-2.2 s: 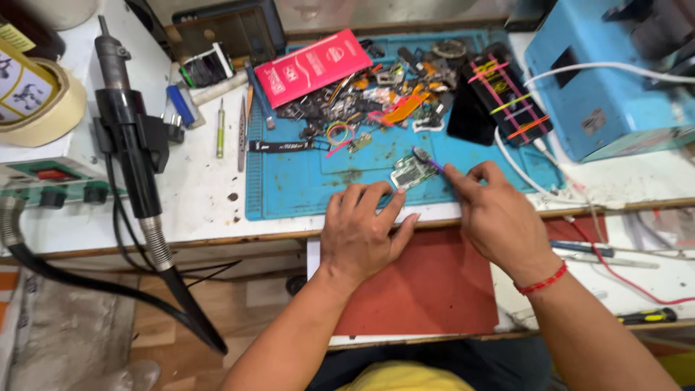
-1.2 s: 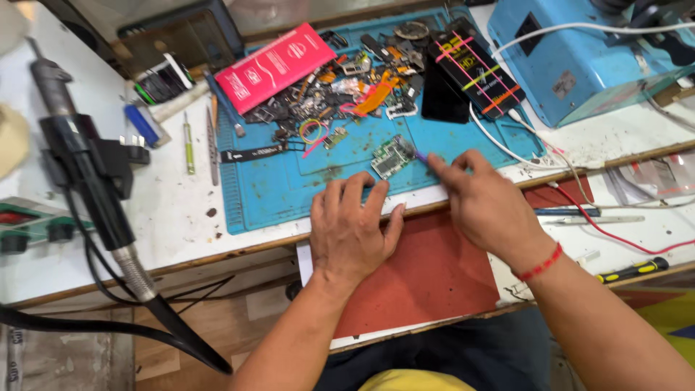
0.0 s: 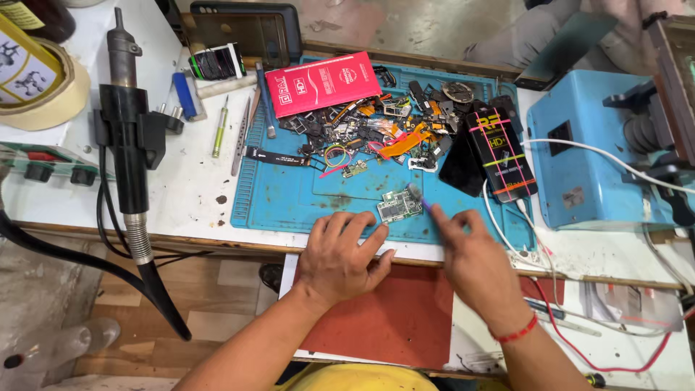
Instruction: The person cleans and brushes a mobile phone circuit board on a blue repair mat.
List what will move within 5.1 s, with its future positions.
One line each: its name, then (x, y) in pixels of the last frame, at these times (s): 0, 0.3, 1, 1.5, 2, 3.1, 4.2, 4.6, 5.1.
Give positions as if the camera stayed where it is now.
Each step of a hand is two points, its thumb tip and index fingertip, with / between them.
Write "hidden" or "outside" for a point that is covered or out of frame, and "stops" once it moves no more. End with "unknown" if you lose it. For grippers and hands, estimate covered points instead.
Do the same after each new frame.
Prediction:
purple-handled cleaning brush: (424, 201) (406, 218) (402, 228) (401, 225) (405, 223) (393, 226) (412, 206) (417, 208) (419, 199)
right hand: (446, 249)/(429, 212) (449, 257)/(420, 210) (451, 242)/(417, 214) (446, 254)/(415, 219) (438, 257)/(418, 220) (443, 265)/(413, 218) (439, 249)/(419, 211) stops

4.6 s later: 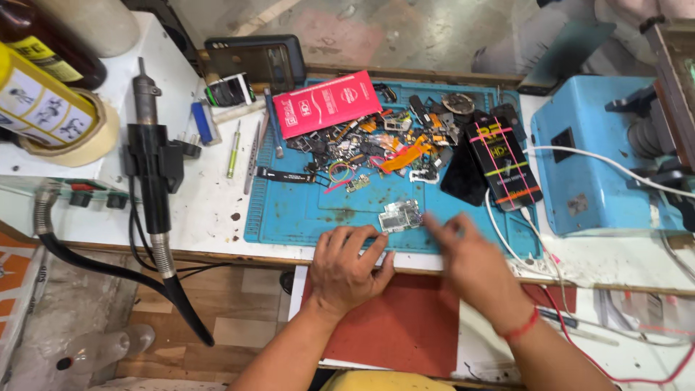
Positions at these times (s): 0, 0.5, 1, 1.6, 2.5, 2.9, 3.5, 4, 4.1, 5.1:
purple-handled cleaning brush: (420, 215) (422, 207) (417, 207) (407, 234) (407, 239) (430, 214) (401, 241) (408, 228) (416, 211) (413, 226)
left hand: (390, 254)/(384, 237) (387, 251)/(382, 237) (388, 252)/(383, 237) (392, 251)/(386, 234) (390, 238)/(377, 222) (388, 242)/(380, 220) (387, 239)/(376, 214) (379, 237)/(378, 227) (378, 238)/(378, 230) (391, 257)/(388, 243)
right hand: (445, 262)/(420, 225) (445, 258)/(424, 222) (439, 255)/(422, 220) (437, 270)/(416, 233) (436, 275)/(416, 234) (448, 269)/(429, 229) (424, 276)/(413, 239) (422, 269)/(409, 229) (428, 272)/(415, 231) (435, 262)/(420, 224)

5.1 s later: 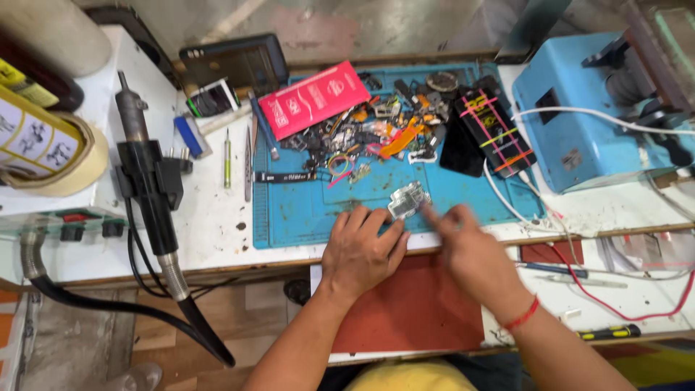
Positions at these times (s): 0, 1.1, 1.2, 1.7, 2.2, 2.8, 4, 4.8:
purple-handled cleaning brush: (420, 204) (431, 193) (432, 198) (430, 192) (417, 203) (421, 191) (428, 186) (416, 208)
left hand: (406, 237)/(401, 224) (399, 232)/(398, 218) (401, 232)/(398, 215) (400, 232)/(395, 218) (401, 233)/(397, 223) (399, 228)/(394, 221) (395, 228)/(388, 225) (401, 229)/(394, 228)
right hand: (447, 235)/(427, 201) (452, 241)/(427, 203) (460, 231)/(441, 194) (460, 233)/(442, 197) (446, 238)/(424, 203) (445, 236)/(418, 205) (452, 231)/(428, 201) (443, 227)/(426, 202)

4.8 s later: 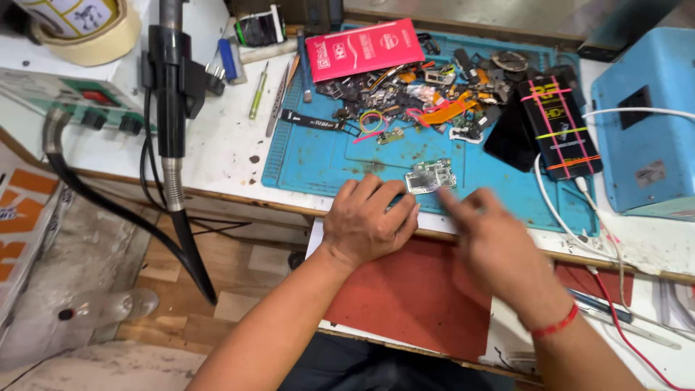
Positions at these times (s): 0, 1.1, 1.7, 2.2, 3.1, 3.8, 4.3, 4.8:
purple-handled cleaning brush: (437, 189) (422, 174) (437, 197) (430, 187) (431, 186) (445, 189) (427, 191) (424, 196)
left hand: (415, 205)/(407, 201) (415, 208)/(408, 203) (416, 204)/(411, 195) (419, 200)/(415, 189) (419, 198)/(414, 187) stops
right hand: (462, 216)/(450, 185) (452, 222)/(435, 186) (475, 219)/(452, 182) (470, 216)/(448, 178) (474, 215)/(446, 171) (475, 221)/(455, 183) (465, 226)/(442, 182) (462, 238)/(440, 190)

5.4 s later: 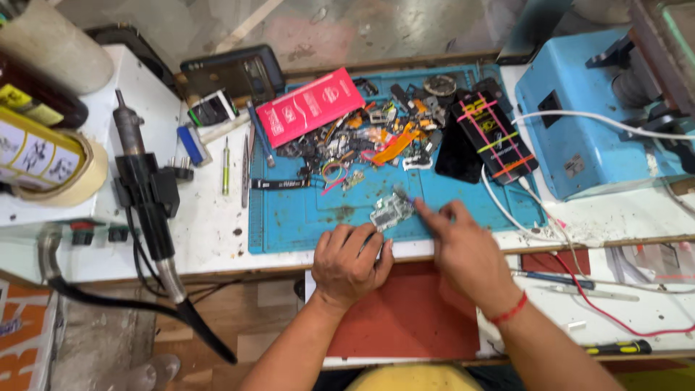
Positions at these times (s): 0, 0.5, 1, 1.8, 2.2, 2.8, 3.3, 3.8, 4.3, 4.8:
purple-handled cleaning brush: (410, 201) (409, 207) (401, 224) (411, 220) (417, 208) (391, 222) (398, 199) (414, 199) (399, 214) (404, 205)
left hand: (386, 241)/(378, 237) (386, 241)/(378, 241) (387, 242)/(372, 213) (385, 232)/(374, 212) (383, 234)/(372, 214) (388, 250)/(380, 232) (385, 254)/(379, 239) (381, 244)/(374, 235) (371, 237)/(359, 215) (371, 234)/(370, 222)
right hand: (437, 253)/(409, 215) (441, 243)/(411, 208) (428, 247)/(407, 214) (447, 253)/(421, 215) (443, 243)/(420, 212) (434, 241)/(402, 209) (433, 236)/(399, 213) (446, 236)/(416, 206) (439, 245)/(409, 214) (439, 240)/(410, 204)

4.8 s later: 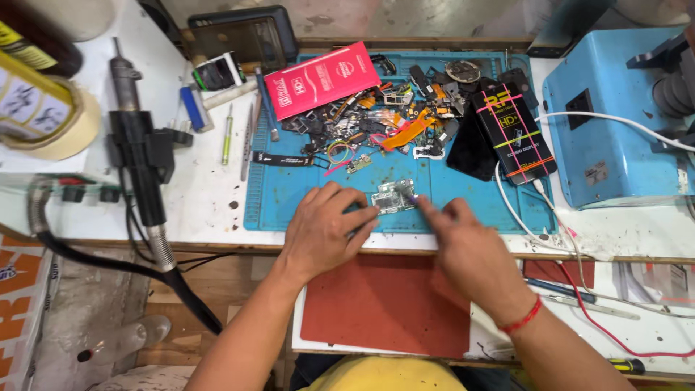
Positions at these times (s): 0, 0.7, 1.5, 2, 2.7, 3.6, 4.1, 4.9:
purple-handled cleaning brush: (414, 199) (409, 202) (417, 197) (406, 210) (414, 196) (419, 194) (417, 191) (392, 206)
left hand: (375, 226)/(376, 213) (379, 237)/(379, 214) (381, 239)/(377, 222) (382, 234)/(378, 222) (380, 233)/(380, 214) (379, 229)/(376, 216) (379, 229)/(375, 218) (382, 225)/(382, 210)
right hand: (446, 241)/(421, 199) (437, 237)/(413, 203) (444, 239)/(422, 202) (436, 245)/(416, 206) (438, 238)/(421, 200) (438, 242)/(419, 204) (438, 232)/(420, 194) (434, 241)/(403, 190)

